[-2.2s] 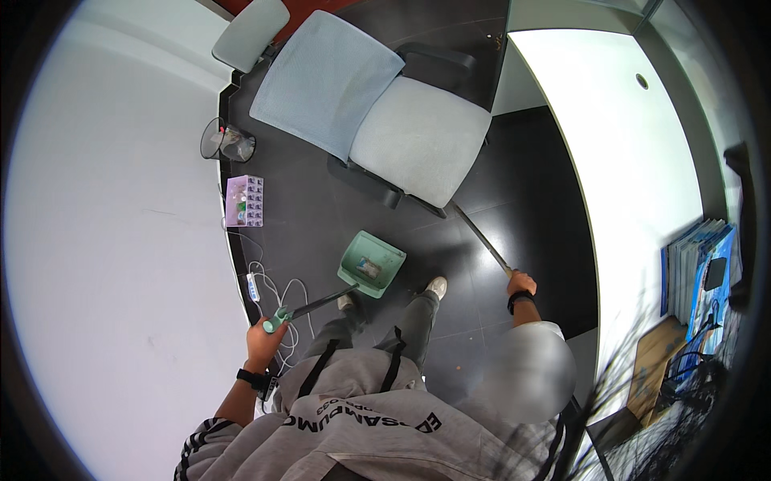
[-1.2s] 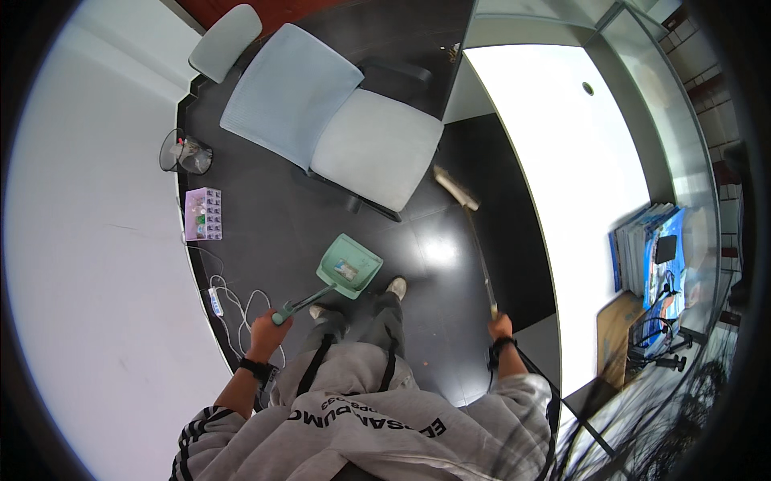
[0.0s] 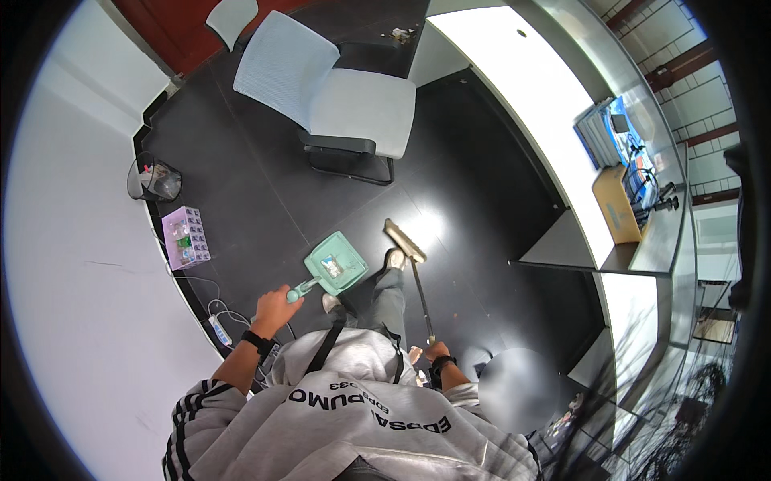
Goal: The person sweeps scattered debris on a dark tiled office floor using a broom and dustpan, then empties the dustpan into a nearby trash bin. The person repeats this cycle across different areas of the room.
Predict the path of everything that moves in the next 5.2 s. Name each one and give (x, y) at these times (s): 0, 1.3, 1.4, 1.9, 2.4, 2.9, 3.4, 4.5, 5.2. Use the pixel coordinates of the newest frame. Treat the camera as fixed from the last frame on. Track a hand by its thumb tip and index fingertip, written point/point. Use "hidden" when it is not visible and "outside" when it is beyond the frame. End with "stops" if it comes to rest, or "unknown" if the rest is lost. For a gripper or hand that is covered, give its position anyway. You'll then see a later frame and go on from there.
green long-handled dustpan: (334, 265) (321, 287) (312, 290) (299, 290) (302, 291) (346, 278) (423, 268) (391, 266) (397, 317)
broom with beige head: (408, 248) (400, 264) (396, 256) (339, 215) (404, 278) (479, 298) (539, 322) (424, 314) (483, 375)
left hand: (302, 300)/(287, 297) (269, 324)/(255, 321) (267, 326)/(254, 324) (246, 361)/(237, 365) (250, 342)/(237, 341) (291, 313)/(275, 307) (344, 285)/(326, 279) (336, 252)/(330, 237) (326, 296)/(319, 282)
right hand: (429, 348)/(431, 350) (449, 360)/(453, 357) (449, 356)/(452, 352) (406, 279)/(408, 281) (481, 358)/(483, 358) (458, 412)/(460, 410) (493, 361)/(489, 362) (349, 380)/(351, 385) (427, 401)/(419, 406)

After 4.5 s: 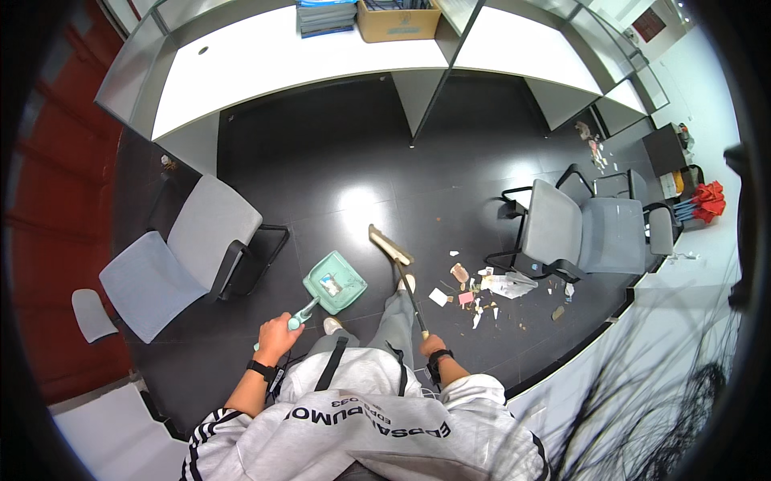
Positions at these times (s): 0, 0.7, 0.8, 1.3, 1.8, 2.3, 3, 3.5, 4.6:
green long-handled dustpan: (334, 284) (381, 293) (384, 291) (365, 300) (328, 316) (338, 332) (304, 359) (292, 363) (264, 386)
broom with beige head: (394, 253) (479, 220) (477, 221) (427, 264) (352, 299) (417, 307) (367, 324) (348, 340) (291, 363)
left hand: (303, 328)/(289, 326) (337, 351)/(323, 352) (343, 347)/(329, 348) (345, 332)/(335, 327) (333, 335)/(327, 328) (314, 360)/(303, 354) (291, 377)/(283, 371) (275, 380)/(268, 374) (257, 401)/(251, 394)
right hand: (422, 344)/(428, 342) (476, 281)/(477, 288) (472, 283)/(472, 290) (435, 353)/(441, 352) (397, 398)/(395, 398) (429, 387)/(427, 390) (373, 408)/(372, 409) (360, 439)/(360, 438) (288, 440)/(287, 441)

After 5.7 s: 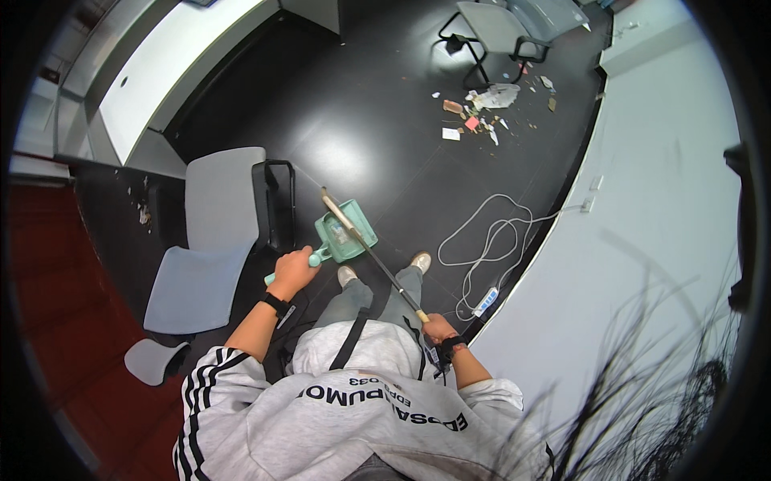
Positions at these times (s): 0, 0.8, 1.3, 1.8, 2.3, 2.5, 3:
green long-handled dustpan: (343, 233) (465, 210) (501, 161) (514, 124) (538, 104) (539, 99) (524, 91)
broom with beige head: (346, 221) (509, 216) (521, 189) (553, 166) (584, 175) (577, 175) (554, 155)
left hand: (319, 262)/(308, 258) (415, 216)/(400, 211) (456, 160)/(441, 155) (479, 121)/(467, 114) (513, 90)/(504, 82) (518, 85)/(509, 77) (495, 82)/(485, 75)
right hand: (424, 328)/(422, 328) (494, 306)/(493, 307) (508, 267)/(508, 270) (538, 222)/(539, 223) (565, 192)/(566, 193) (550, 195)/(550, 198) (522, 188)/(522, 189)

